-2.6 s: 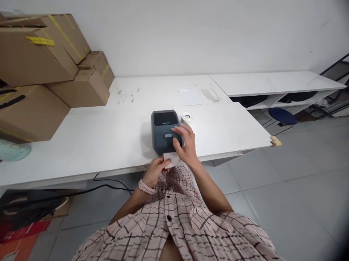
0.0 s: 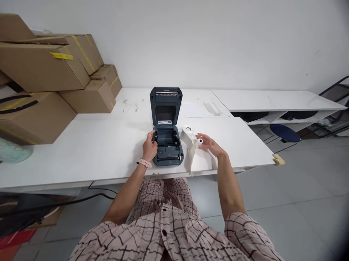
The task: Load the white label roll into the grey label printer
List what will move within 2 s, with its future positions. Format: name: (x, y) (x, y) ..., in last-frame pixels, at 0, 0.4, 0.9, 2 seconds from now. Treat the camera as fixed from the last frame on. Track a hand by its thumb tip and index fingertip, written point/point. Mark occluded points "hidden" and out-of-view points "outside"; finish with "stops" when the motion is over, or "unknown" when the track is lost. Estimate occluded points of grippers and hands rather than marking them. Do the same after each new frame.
full white label roll: (188, 134) (186, 132) hidden (164, 141)
right hand: (200, 146)/(197, 136) (187, 137)/(185, 127) unknown

